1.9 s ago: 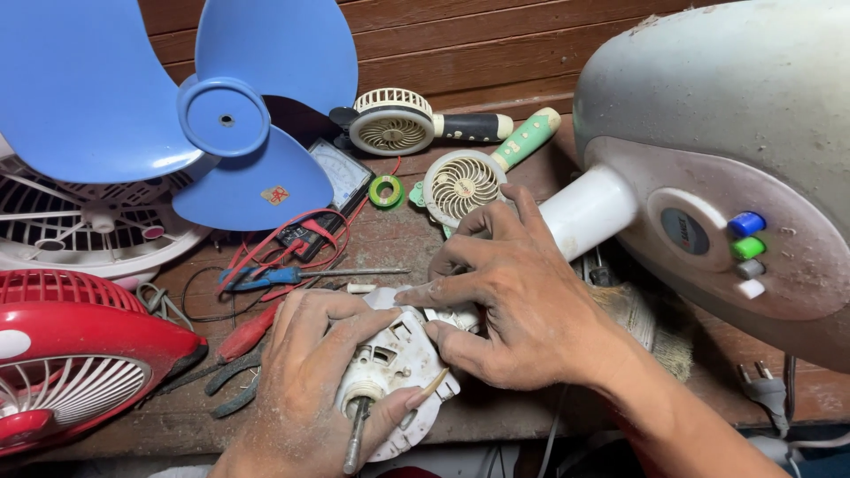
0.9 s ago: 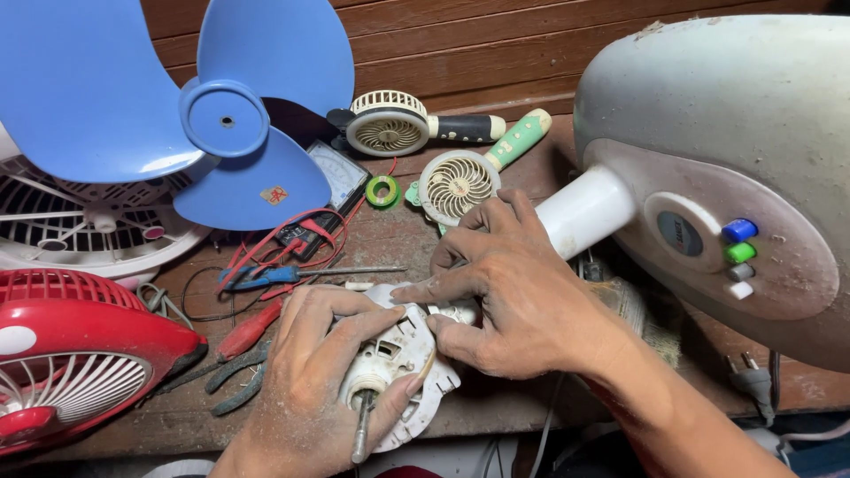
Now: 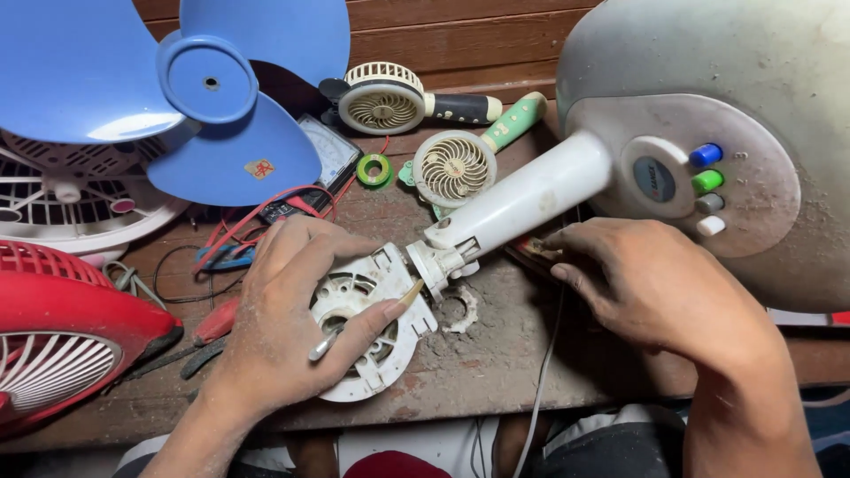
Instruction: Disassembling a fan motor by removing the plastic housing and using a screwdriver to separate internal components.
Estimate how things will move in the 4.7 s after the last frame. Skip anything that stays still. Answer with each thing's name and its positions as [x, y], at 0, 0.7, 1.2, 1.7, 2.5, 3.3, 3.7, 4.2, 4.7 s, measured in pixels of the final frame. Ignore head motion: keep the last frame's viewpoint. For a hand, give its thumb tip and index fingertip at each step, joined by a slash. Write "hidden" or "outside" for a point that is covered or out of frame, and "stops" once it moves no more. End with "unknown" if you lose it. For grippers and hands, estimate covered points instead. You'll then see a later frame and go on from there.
white desk fan with exposed motor: [545, 189] [545, 185] [538, 179] [538, 179] [538, 179] [538, 179] [544, 167] [546, 168] [560, 169]
red-handled screwdriver: [220, 319] [220, 319] [220, 319] [257, 291] [200, 308] [469, 288] [547, 219] [572, 220] [562, 218]
left hand: [397, 303]/[374, 253] [390, 291]/[372, 237] [235, 326]/[303, 232] [255, 311]/[246, 288] [179, 342]/[188, 300] [402, 424]/[361, 339] [350, 323]/[326, 224] [371, 251]/[380, 227] [370, 262]/[383, 238]
right hand: [562, 276]/[552, 256] [473, 393]/[463, 375] [445, 341]/[446, 298] [462, 351]/[449, 292] [469, 344]/[464, 284] [460, 308]/[419, 264] [558, 269]/[496, 206] [527, 245]/[489, 215] [500, 253]/[472, 228]

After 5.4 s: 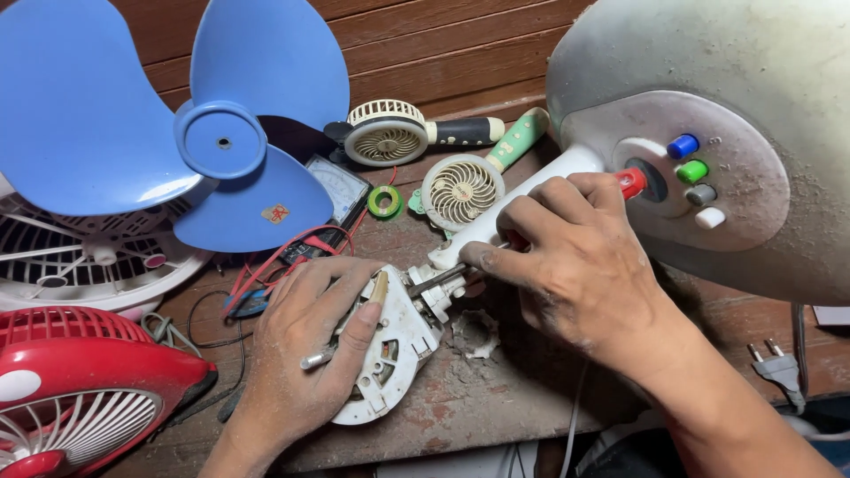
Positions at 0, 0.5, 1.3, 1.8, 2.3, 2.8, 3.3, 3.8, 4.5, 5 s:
white desk fan with exposed motor: [558, 173] [562, 175] [540, 190] [541, 185] [540, 183] [542, 179] [543, 177] [553, 181] [601, 198] [619, 198]
red-handled screwdriver: [534, 234] [520, 240] [509, 255] [509, 250] [508, 252] [510, 248] [512, 249] [522, 246] [474, 201] [442, 210]
left hand: [369, 304]/[384, 272] [369, 305]/[382, 274] [355, 301]/[369, 268] [343, 334]/[372, 264] [345, 347]/[324, 239] [404, 353]/[366, 276] [414, 345]/[393, 268] [413, 358]/[385, 275] [426, 375]/[404, 292] [433, 385]/[404, 297]
right hand: [516, 257]/[464, 249] [525, 279]/[463, 250] [481, 278]/[452, 260] [472, 279]/[457, 256] [469, 284]/[467, 255] [489, 270]/[468, 253] [482, 262]/[476, 256] [487, 272]/[471, 261] [480, 245]/[449, 260] [450, 271]/[452, 276]

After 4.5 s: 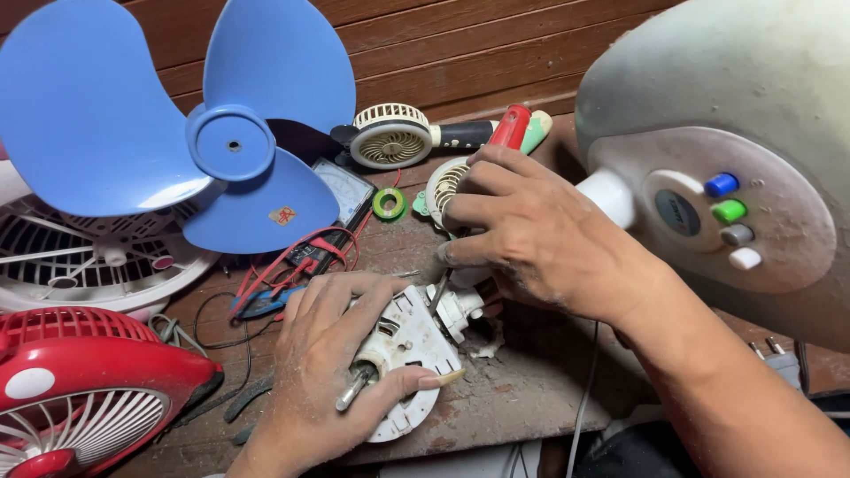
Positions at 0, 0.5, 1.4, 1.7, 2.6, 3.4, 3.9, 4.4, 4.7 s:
white desk fan with exposed motor: [604, 199] [622, 197] [608, 203] [613, 204] [582, 229] [526, 235] [502, 236] [522, 256] [528, 251]
red-handled screwdriver: [481, 202] [450, 211] [432, 230] [438, 226] [486, 178] [497, 271] [525, 279] [618, 337] [617, 357]
left hand: [435, 370]/[412, 290] [442, 380]/[413, 294] [429, 372]/[404, 285] [430, 373]/[405, 282] [428, 371]/[397, 268] [418, 438]/[329, 278] [438, 437]/[331, 281] [461, 439]/[349, 269] [441, 381]/[353, 281]
right hand: [486, 245]/[457, 259] [457, 270]/[459, 274] [427, 269]/[427, 273] [429, 268]/[426, 273] [481, 208]/[473, 225] [464, 265]/[455, 273] [503, 307]/[468, 281] [562, 341]/[549, 336] [555, 361]/[542, 362]

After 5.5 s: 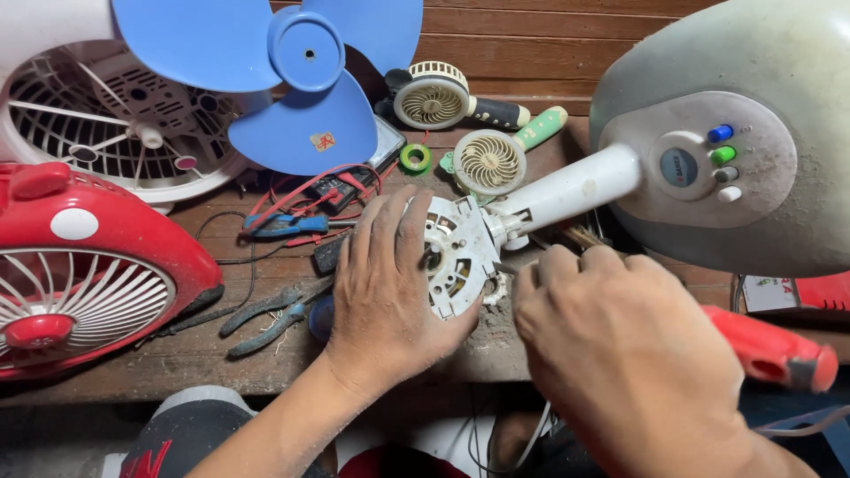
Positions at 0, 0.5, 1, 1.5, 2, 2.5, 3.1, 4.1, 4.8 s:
white desk fan with exposed motor: [588, 183] [604, 186] [600, 181] [601, 182] [598, 179] [581, 159] [582, 151] [588, 156] [588, 157]
red-handled screwdriver: [677, 325] [624, 251] [586, 248] [597, 247] [541, 287] [508, 282] [482, 271] [502, 283] [498, 275]
left hand: [477, 287]/[425, 196] [474, 294]/[418, 190] [473, 290]/[413, 185] [471, 290]/[414, 183] [464, 276]/[412, 179] [462, 251]/[404, 174] [450, 247]/[398, 170] [462, 263]/[404, 185] [461, 247]/[405, 188]
right hand: [546, 313]/[549, 321] [575, 269]/[574, 281] [543, 264]/[535, 254] [545, 268]/[542, 259] [509, 284]/[526, 283] [497, 266]/[494, 267] [470, 254]/[473, 263] [487, 267]/[492, 279] [486, 257]/[488, 267]

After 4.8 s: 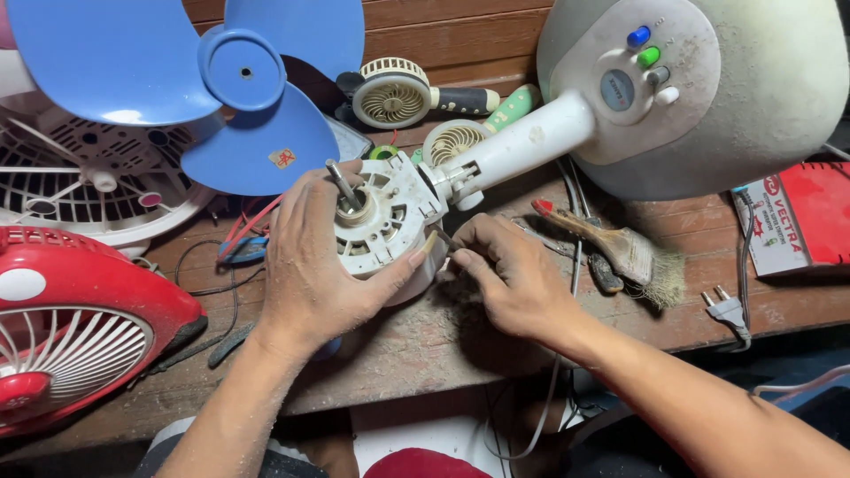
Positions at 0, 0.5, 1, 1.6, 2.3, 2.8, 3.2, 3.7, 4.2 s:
white desk fan with exposed motor: [542, 135] [535, 139] [534, 138] [534, 139] [522, 140] [505, 142] [503, 142] [500, 138] [510, 122]
red-handled screwdriver: [478, 270] [471, 271] [483, 271] [493, 285] [493, 285] [540, 269] [563, 220] [602, 182] [495, 170]
left hand: [423, 248]/[355, 195] [416, 253]/[345, 192] [422, 270]/[319, 181] [419, 268]/[335, 199] [430, 274]/[337, 199] [426, 266]/[321, 187] [422, 256]/[404, 238] [422, 258]/[408, 236] [420, 269]/[389, 243]
right hand: [459, 253]/[463, 263] [450, 259]/[453, 264] [468, 240]/[475, 232] [604, 217]/[614, 223] [505, 256]/[532, 238] [556, 291]/[524, 274] [560, 240]/[526, 224] [530, 224]/[510, 210] [452, 222]/[475, 265]

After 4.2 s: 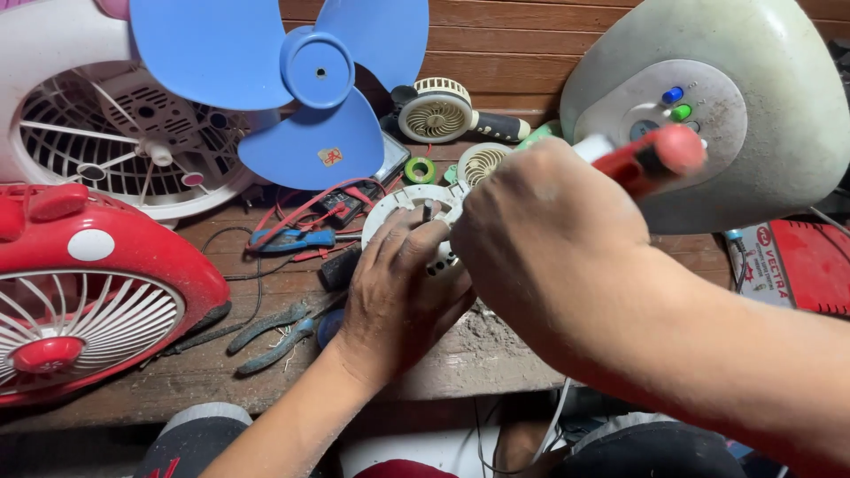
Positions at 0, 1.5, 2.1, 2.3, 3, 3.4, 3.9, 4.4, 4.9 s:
white desk fan with exposed motor: [584, 153] [574, 171] [584, 171] [584, 170] [595, 170] [624, 177] [623, 161] [612, 169] [611, 170]
red-handled screwdriver: [571, 193] [621, 254] [580, 305] [592, 300] [586, 279] [591, 242] [610, 218] [636, 200] [580, 215]
left hand: [475, 275]/[457, 247] [474, 259]/[469, 239] [482, 261]/[476, 245] [484, 261]/[476, 251] [486, 261]/[474, 250] [482, 270]/[471, 254] [486, 308]/[410, 160] [472, 298]/[436, 187] [470, 294]/[441, 204]
right hand: [517, 234]/[534, 276] [579, 268]/[540, 249] [544, 299]/[524, 243] [557, 308]/[528, 245] [567, 287]/[556, 275] [560, 254]/[538, 225] [577, 243]/[545, 214] [544, 234]/[543, 240] [544, 234]/[534, 219]

